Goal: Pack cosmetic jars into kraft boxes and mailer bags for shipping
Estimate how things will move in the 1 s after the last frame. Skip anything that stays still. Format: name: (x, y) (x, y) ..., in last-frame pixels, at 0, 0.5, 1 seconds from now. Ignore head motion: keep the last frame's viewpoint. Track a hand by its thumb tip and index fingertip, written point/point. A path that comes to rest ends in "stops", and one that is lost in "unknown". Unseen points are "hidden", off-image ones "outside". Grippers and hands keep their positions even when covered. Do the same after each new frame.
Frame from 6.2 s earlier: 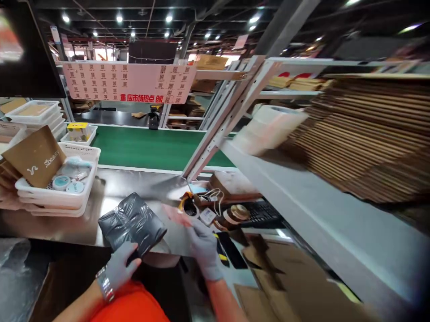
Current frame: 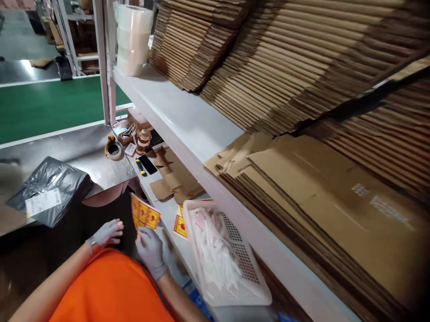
yellow and red sticker sheet: (144, 215) (112, 217) (93, 218)
left hand: (121, 223)/(122, 223) (108, 227)/(112, 226) (81, 217)/(88, 215)
right hand: (140, 235)/(135, 235) (123, 212)/(129, 191) (104, 191)/(103, 182)

